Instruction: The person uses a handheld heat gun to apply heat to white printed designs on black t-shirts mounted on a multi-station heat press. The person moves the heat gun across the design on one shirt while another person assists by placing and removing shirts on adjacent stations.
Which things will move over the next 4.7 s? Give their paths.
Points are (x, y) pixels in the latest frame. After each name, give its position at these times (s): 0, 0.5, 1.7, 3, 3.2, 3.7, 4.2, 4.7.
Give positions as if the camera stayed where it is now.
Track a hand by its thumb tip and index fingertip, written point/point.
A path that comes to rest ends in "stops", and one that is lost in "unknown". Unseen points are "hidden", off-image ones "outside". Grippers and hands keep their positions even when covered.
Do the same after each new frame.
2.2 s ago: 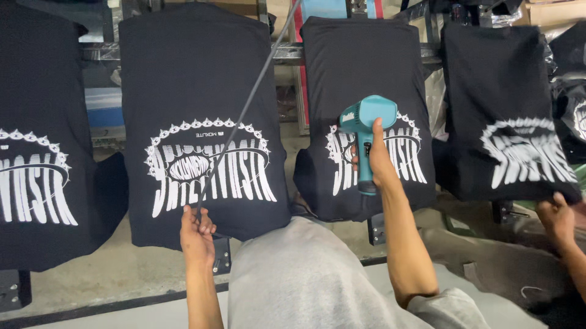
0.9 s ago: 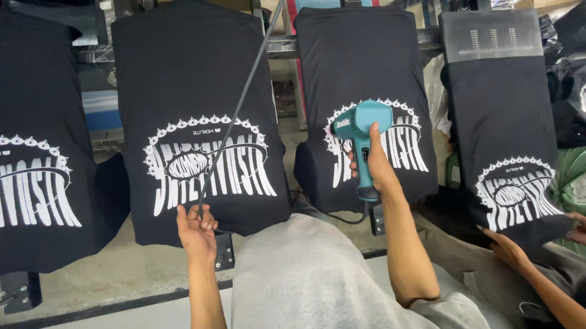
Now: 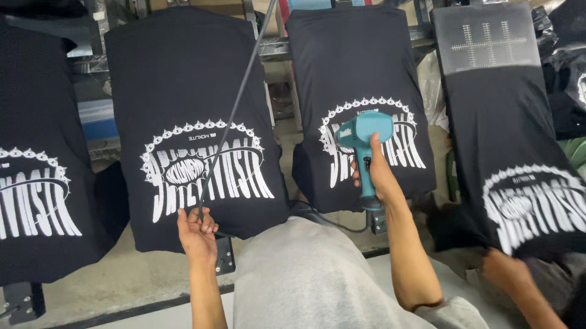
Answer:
teal heat gun: (365, 145) (370, 128) (389, 120) (418, 106) (414, 107) (400, 110) (416, 105) (454, 109)
dark gray power cord: (235, 110) (234, 106) (232, 97) (230, 101) (228, 103) (230, 104) (231, 102) (229, 96)
right hand: (377, 137)/(352, 163) (385, 121)/(357, 151) (410, 110)/(372, 128) (441, 98)/(403, 120) (436, 98)/(397, 119) (420, 100)/(386, 122) (436, 97)/(400, 120) (486, 104)/(437, 122)

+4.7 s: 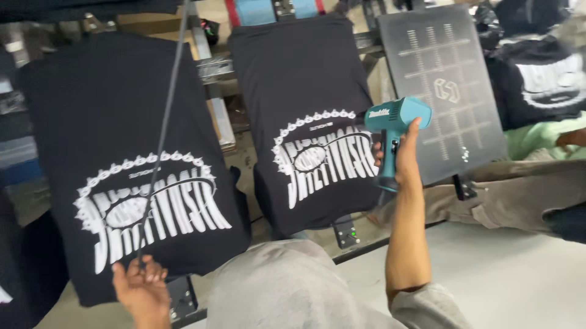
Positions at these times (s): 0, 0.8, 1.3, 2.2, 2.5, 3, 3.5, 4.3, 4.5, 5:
teal heat gun: (394, 129) (401, 125) (385, 115) (349, 115) (336, 118) (314, 128) (297, 144) (295, 154) (301, 143) (303, 140)
dark gray power cord: (165, 130) (168, 127) (160, 135) (164, 136) (160, 138) (163, 143) (164, 141) (168, 147) stops
left hand: (117, 273)/(144, 269) (120, 265)/(152, 261) (114, 272)/(147, 264) (108, 273)/(141, 266) (105, 275)/(140, 266) (104, 274)/(136, 267) (108, 275)/(145, 264) (111, 274)/(147, 263) stops
right hand: (422, 124)/(380, 141) (427, 120)/(386, 138) (410, 107)/(372, 124) (368, 104)/(337, 128) (355, 107)/(324, 130) (330, 117)/(306, 140) (310, 135)/(293, 156) (312, 142)/(293, 169) (316, 139)/(296, 160) (318, 134)/(295, 157)

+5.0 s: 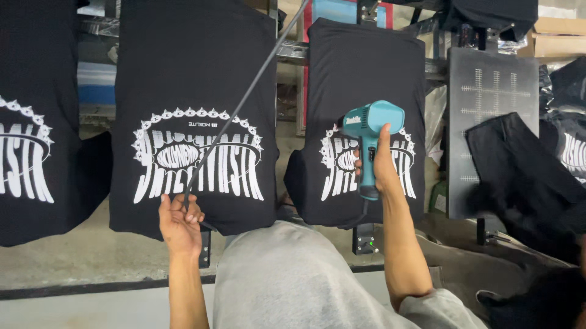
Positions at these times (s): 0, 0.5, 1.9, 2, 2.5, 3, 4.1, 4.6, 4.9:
teal heat gun: (371, 133) (382, 129) (407, 130) (408, 131) (419, 131) (429, 133) (457, 151) (465, 163) (465, 167)
dark gray power cord: (243, 102) (250, 93) (256, 86) (255, 83) (254, 78) (258, 78) (263, 79) (274, 78) (271, 78)
left hand: (163, 202)/(194, 204) (165, 200)/(194, 204) (169, 196)/(197, 200) (169, 196)/(198, 201) (170, 196)/(199, 200) (172, 193)/(200, 198) (182, 191)/(207, 197) (194, 185)/(219, 193) (193, 186)/(217, 194)
right hand: (390, 131)/(355, 148) (402, 126)/(365, 137) (426, 127)/(389, 140) (429, 127)/(389, 140) (441, 130)/(400, 140) (450, 131)/(410, 142) (486, 156)/(436, 156) (494, 168)/(444, 165) (491, 171)/(443, 171)

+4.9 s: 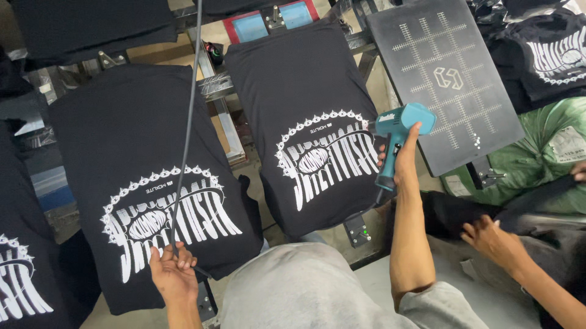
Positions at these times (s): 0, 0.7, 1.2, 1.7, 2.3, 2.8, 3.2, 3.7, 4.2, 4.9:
teal heat gun: (399, 133) (385, 122) (374, 117) (333, 134) (349, 131) (336, 136) (328, 136) (345, 184) (351, 217) (436, 191)
dark gray power cord: (190, 126) (183, 135) (180, 138) (183, 139) (183, 143) (180, 147) (177, 149) (233, 153) (304, 155) (295, 165)
left hand: (153, 254)/(181, 251) (148, 268)/(177, 263) (147, 273)/(176, 266) (149, 272)/(179, 265) (148, 276)/(176, 269) (145, 281)/(175, 273) (137, 285)/(166, 277) (221, 285)/(244, 289) (264, 298)/(285, 303) (257, 291)/(266, 300)
right hand: (422, 128)/(384, 144) (409, 117)/(373, 135) (397, 112)/(363, 133) (348, 125)/(323, 144) (368, 122)/(340, 144) (354, 127)/(329, 151) (343, 130)/(322, 155) (373, 180)/(338, 201) (366, 217)/(344, 246) (460, 185)/(422, 210)

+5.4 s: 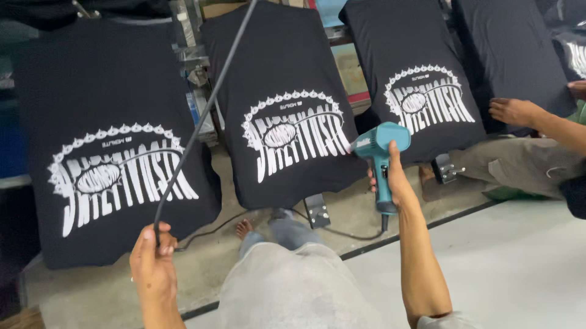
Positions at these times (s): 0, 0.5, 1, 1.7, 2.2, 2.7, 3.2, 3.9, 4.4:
teal heat gun: (381, 154) (376, 117) (366, 93) (368, 91) (368, 95) (361, 91) (364, 97) (368, 100) (369, 108)
dark gray power cord: (202, 119) (213, 100) (200, 105) (224, 96) (214, 97) (218, 92) (213, 93) (214, 93) (218, 95)
left hand: (147, 237)/(168, 233) (134, 222)/(159, 215) (134, 217)/(159, 210) (139, 216)/(166, 208) (140, 213)/(165, 206) (133, 209)/(161, 202) (136, 208)/(163, 201) (135, 206)/(163, 200) (140, 206)/(168, 199)
right hand: (396, 146)/(368, 170) (392, 106)/(366, 135) (380, 82)/(358, 114) (382, 83)/(358, 113) (390, 83)/(355, 110) (380, 81)/(350, 107) (380, 88)/(354, 118) (383, 92)/(357, 117) (389, 98)/(359, 124)

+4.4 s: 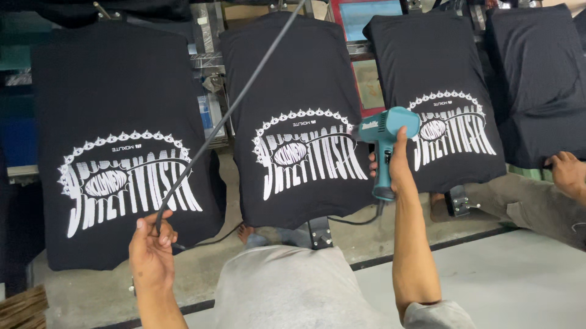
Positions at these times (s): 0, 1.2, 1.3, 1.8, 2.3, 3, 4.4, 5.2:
teal heat gun: (385, 139) (391, 150) (390, 147) (388, 138) (376, 139) (386, 151) (406, 189) (408, 187)
dark gray power cord: (229, 113) (245, 103) (236, 110) (235, 104) (239, 109) (238, 109) (257, 108) (252, 95)
left hand: (141, 226)/(170, 218) (150, 219)/(176, 214) (148, 219)/(176, 213) (148, 219)/(176, 212) (146, 223)/(175, 217) (153, 219)/(181, 213) (186, 220)/(189, 240) (167, 217)/(193, 218)
right hand: (408, 132)/(373, 153) (409, 145)/(377, 172) (407, 141)/(378, 174) (408, 134)/(375, 149) (397, 132)/(364, 160) (406, 149)/(373, 169) (430, 189)/(391, 212) (436, 186)/(392, 200)

